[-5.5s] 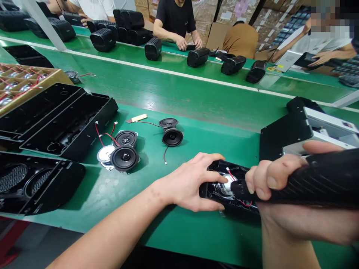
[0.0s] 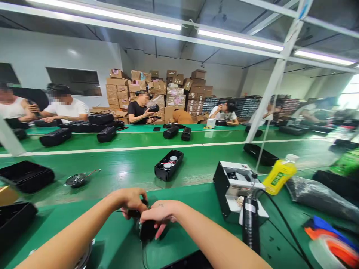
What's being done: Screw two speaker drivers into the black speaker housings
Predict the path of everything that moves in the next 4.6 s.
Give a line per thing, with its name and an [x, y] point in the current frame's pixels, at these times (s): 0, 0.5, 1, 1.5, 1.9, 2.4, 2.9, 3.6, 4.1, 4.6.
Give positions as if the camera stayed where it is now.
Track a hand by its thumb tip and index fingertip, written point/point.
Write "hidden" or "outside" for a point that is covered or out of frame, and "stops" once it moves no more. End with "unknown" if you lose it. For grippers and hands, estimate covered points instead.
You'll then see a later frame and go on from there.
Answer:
round speaker driver with red wire: [136, 209] [142, 215] [149, 223] [129, 250] outside outside [147, 265] [146, 267] [145, 268] outside
round speaker driver with red wire: [148, 230] [168, 221] [185, 213] outside outside outside outside outside outside hidden

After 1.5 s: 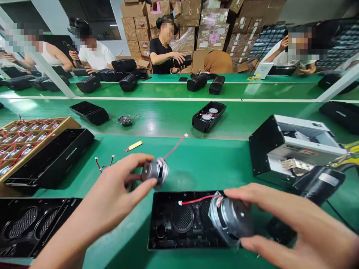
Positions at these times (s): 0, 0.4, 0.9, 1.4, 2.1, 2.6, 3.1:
round speaker driver with red wire: [155, 173] [159, 200] [171, 192] [172, 187] [171, 188] [171, 189] [154, 197]
round speaker driver with red wire: [231, 218] [215, 215] [211, 217] [208, 216] [209, 215] [203, 219] hidden
left hand: [157, 178]/[157, 163] [153, 208]/[156, 187] [171, 200]/[166, 184] [174, 194]/[169, 179] [173, 196]/[169, 180] [172, 197]/[166, 179] [153, 208]/[158, 182]
right hand: [240, 228]/[229, 193] [222, 224]/[208, 209] [224, 222]/[213, 213] [222, 220]/[208, 215] [224, 219]/[211, 216] [210, 217]/[203, 219] [197, 223]/[195, 224]

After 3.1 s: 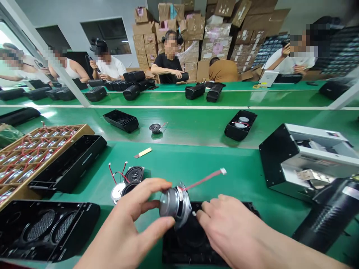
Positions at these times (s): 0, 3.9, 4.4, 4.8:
black electric screwdriver: [328, 217] outside hidden outside
black speaker housing: [208, 233] [208, 233] [220, 212] [226, 214]
round speaker driver with red wire: [175, 204] [221, 206] stops

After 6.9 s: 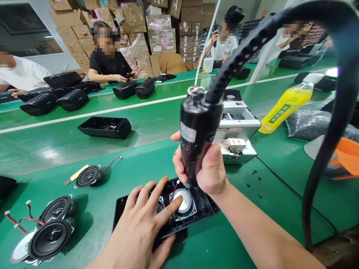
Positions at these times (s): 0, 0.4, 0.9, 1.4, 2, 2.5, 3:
black electric screwdriver: [196, 138] [192, 144] outside [309, 85] [309, 85] [248, 117] [182, 153]
black speaker housing: [167, 208] [165, 208] [167, 214] [184, 209] [184, 209] [182, 212] [175, 217]
left hand: [161, 228]/[183, 197] [159, 227]/[182, 196] [164, 225]/[185, 206] [179, 236]/[195, 208] [174, 233]/[196, 207] [188, 244]/[197, 209] [184, 243]/[196, 207]
right hand: [216, 143]/[177, 150] [215, 154]/[173, 159] unknown

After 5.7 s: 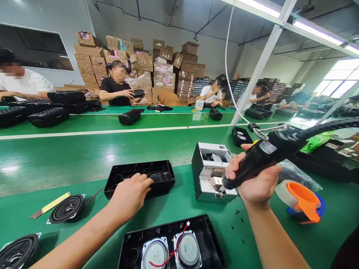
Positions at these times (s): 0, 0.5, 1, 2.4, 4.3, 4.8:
black electric screwdriver: [264, 155] [279, 177] [204, 201] [170, 187] [267, 156] [280, 166]
black speaker housing: [171, 249] [171, 249] [171, 258] [169, 258] hidden hidden
black speaker housing: [140, 179] [139, 189] stops
left hand: [146, 187]/[149, 189] [142, 208]/[148, 197] outside/[158, 257] outside/[159, 255] unknown
right hand: [281, 164]/[241, 147] [329, 184]/[263, 150] [226, 193]/[182, 164] [180, 192]/[156, 182] [296, 164]/[248, 147] [323, 173]/[256, 142]

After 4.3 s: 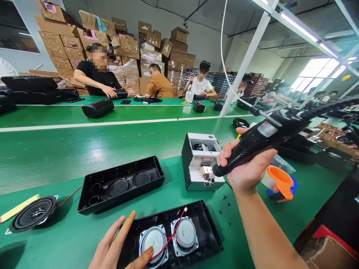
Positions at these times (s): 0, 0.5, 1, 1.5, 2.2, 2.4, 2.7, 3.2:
black electric screwdriver: [255, 142] [269, 150] [205, 166] [129, 186] [128, 188] [122, 192] [122, 195] [138, 190]
black speaker housing: hidden hidden [167, 250] [162, 249] [164, 250] [165, 247] [168, 245] [171, 243]
right hand: [284, 147]/[237, 134] [314, 154]/[246, 128] unknown

